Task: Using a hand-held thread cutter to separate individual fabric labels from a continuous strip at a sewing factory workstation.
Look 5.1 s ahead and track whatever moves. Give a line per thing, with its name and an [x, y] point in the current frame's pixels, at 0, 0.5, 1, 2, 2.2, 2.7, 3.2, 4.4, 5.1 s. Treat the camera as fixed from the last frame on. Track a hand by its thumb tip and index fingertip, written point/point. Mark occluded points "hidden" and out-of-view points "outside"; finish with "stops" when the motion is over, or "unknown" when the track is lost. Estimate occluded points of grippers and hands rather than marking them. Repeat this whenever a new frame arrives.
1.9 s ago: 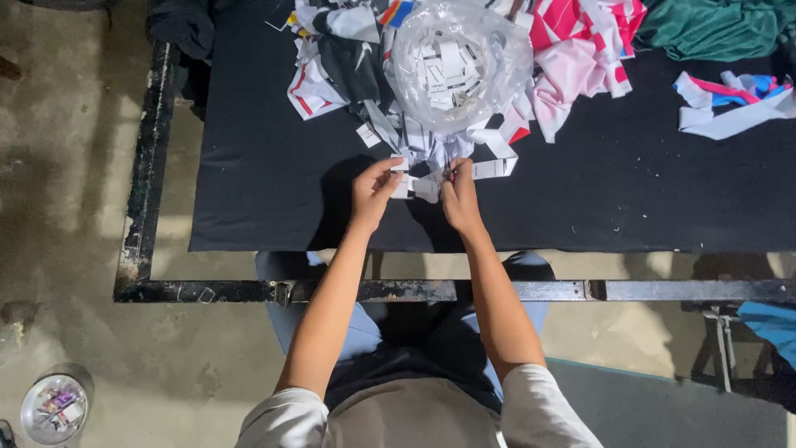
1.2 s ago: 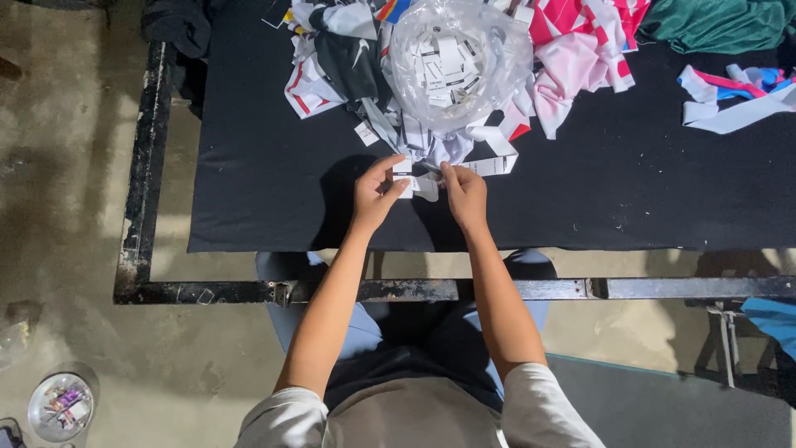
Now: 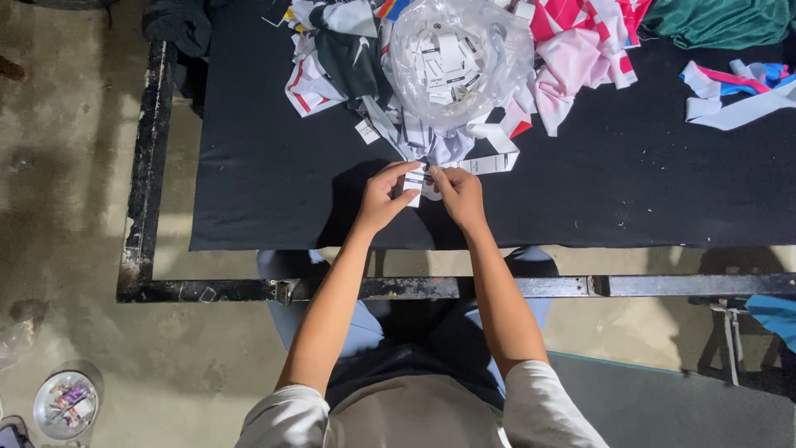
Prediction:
left hand: [418, 191]/[418, 164] [419, 191]/[419, 164] [420, 193]/[419, 166] [421, 193]/[421, 166] [421, 192]/[420, 163] [419, 186]/[409, 161] [415, 178]/[412, 176] stops
right hand: [431, 165]/[433, 190] [430, 166]/[432, 187] [430, 169]/[432, 183] [428, 171]/[431, 183] [427, 169]/[430, 181] [423, 177]/[432, 187] [427, 170]/[432, 184] [430, 165]/[432, 170] [430, 164]/[433, 168]

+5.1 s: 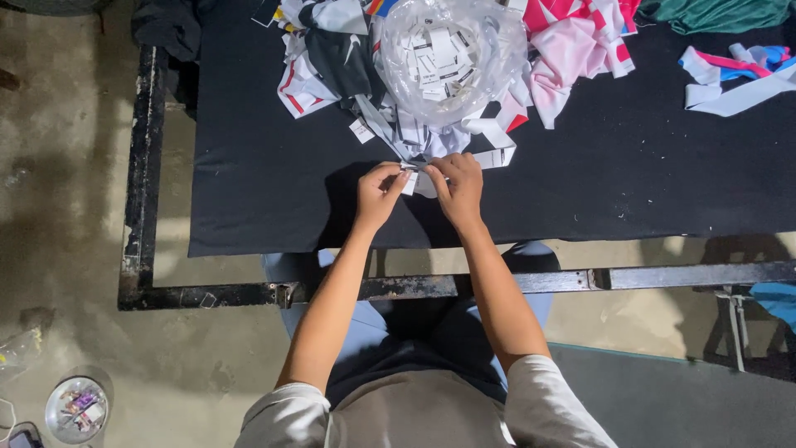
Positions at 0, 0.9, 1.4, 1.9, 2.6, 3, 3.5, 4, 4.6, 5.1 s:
red and green thread cutter: [422, 165] [422, 166] [421, 166] [440, 157] [459, 159] [460, 159] [429, 185] [416, 186] [463, 160] [457, 166]
right hand: [425, 163]/[429, 166] [426, 163]/[427, 170] [426, 162]/[428, 171] [437, 160]/[431, 163] [438, 160]/[441, 165] [439, 161]/[444, 166] [409, 190]/[422, 195] [405, 196]/[406, 195] [442, 161]/[449, 169] [433, 168]/[435, 171]

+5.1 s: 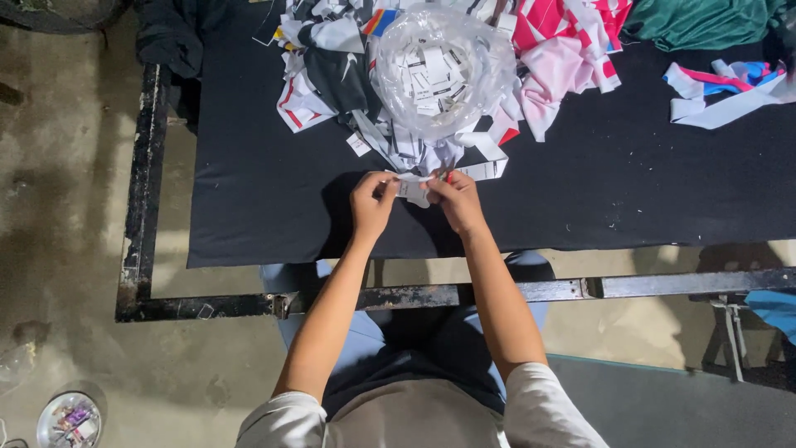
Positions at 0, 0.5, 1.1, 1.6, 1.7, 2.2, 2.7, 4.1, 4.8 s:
red and green thread cutter: [449, 175] [420, 186] [430, 188] [454, 169] [451, 171] [444, 178] [433, 182] [456, 171] [438, 186]
left hand: [397, 178]/[396, 176] [386, 177]/[388, 171] [385, 177]/[386, 172] [409, 193]/[408, 199] [409, 194]/[406, 202] [389, 173]/[400, 195] [409, 189]/[413, 199] [397, 176]/[397, 179] [387, 172]/[388, 173]
right hand: [426, 178]/[428, 180] [404, 199]/[412, 200] [407, 195]/[412, 195] [434, 171]/[438, 174] [433, 173]/[435, 176] [440, 169]/[441, 173] [411, 191]/[420, 200] [430, 173]/[441, 172] [415, 192]/[417, 185]

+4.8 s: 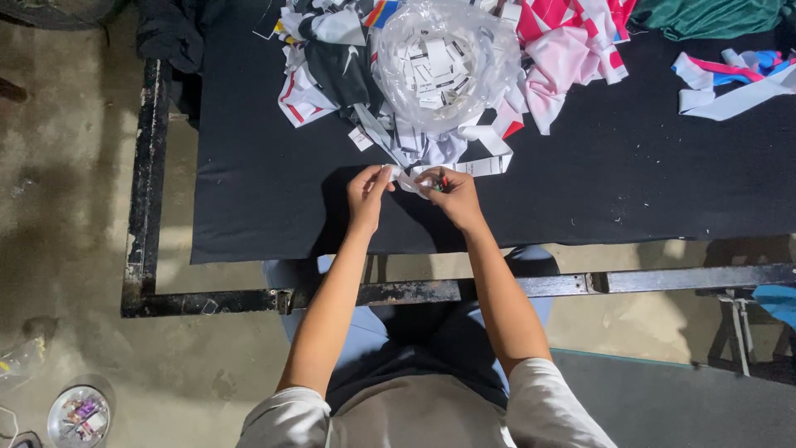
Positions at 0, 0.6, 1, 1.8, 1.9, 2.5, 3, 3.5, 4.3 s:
red and green thread cutter: [442, 182] [437, 185] [416, 197] [436, 179] [437, 179] [442, 176] [452, 173] [450, 172] [458, 172]
left hand: [390, 168]/[391, 170] [395, 178]/[397, 176] [398, 184]/[392, 167] [414, 185]/[412, 178] [407, 180]/[407, 178] [411, 183]/[409, 180] [407, 177]/[399, 175] [399, 172]/[401, 169] [399, 177]/[405, 184]
right hand: [419, 189]/[420, 181] [412, 189]/[416, 167] [404, 202]/[398, 180] [420, 184]/[423, 182] [416, 183]/[418, 173] [422, 177]/[428, 161] [428, 171]/[434, 172] [428, 173]/[435, 174] [435, 177]/[433, 171]

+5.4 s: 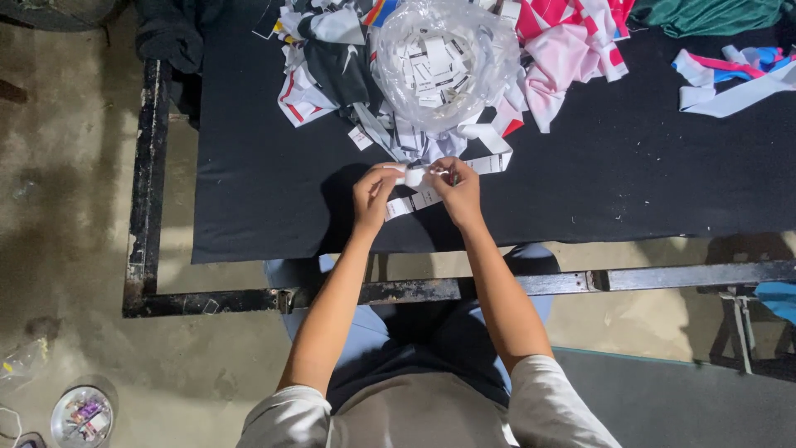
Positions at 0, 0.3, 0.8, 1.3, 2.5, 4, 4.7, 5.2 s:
red and green thread cutter: [445, 174] [443, 179] [467, 163] [467, 59] [510, 177] [429, 217] [481, 182] [505, 163]
white fabric label strip: [419, 184] [420, 186] [426, 180] [432, 184] [415, 172] [422, 166] [434, 206] [432, 202]
left hand: [395, 175]/[404, 176] [402, 172]/[398, 168] [403, 170]/[401, 168] [408, 202]/[411, 198] [308, 157]/[301, 154] [409, 178]/[407, 163] [426, 225]/[434, 203] [414, 208]/[419, 188]
right hand: [431, 175]/[431, 167] [423, 173]/[428, 167] [455, 159]/[454, 153] [472, 71]/[470, 52] [507, 175]/[510, 153] [423, 208]/[404, 181] [453, 166]/[453, 156] [500, 167]/[517, 149]

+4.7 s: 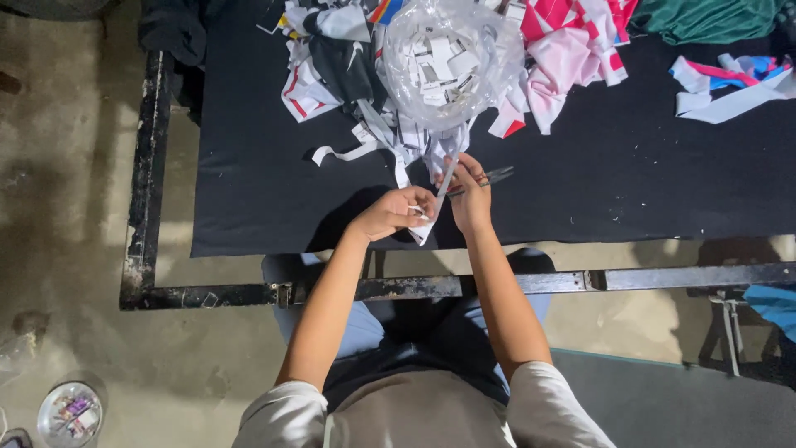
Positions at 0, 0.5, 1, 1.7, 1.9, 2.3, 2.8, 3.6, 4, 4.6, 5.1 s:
red and green thread cutter: [483, 180] [506, 163] [503, 169] [497, 179] stops
white fabric label strip: [435, 204] [434, 200] [422, 188] [423, 193] [424, 188] [421, 176] [411, 167] [413, 162] [407, 157] [420, 168] [420, 164]
left hand: [427, 222]/[436, 201] [416, 206]/[421, 186] [406, 187]/[401, 172] [422, 191]/[420, 174] [424, 197]/[421, 181] [394, 171]/[401, 174] [393, 166]/[399, 177] [395, 177]/[397, 173] [379, 165]/[378, 158] [410, 191]/[423, 189] [426, 194]/[425, 157]
right hand: [455, 165]/[455, 155] [501, 167]/[518, 149] [467, 169]/[478, 145] [419, 184]/[422, 187] [426, 181]/[430, 185] [437, 173]/[443, 160] [405, 199]/[406, 164] [396, 206]/[402, 165] [405, 198]/[429, 152] [414, 195]/[443, 142] [413, 196]/[445, 142]

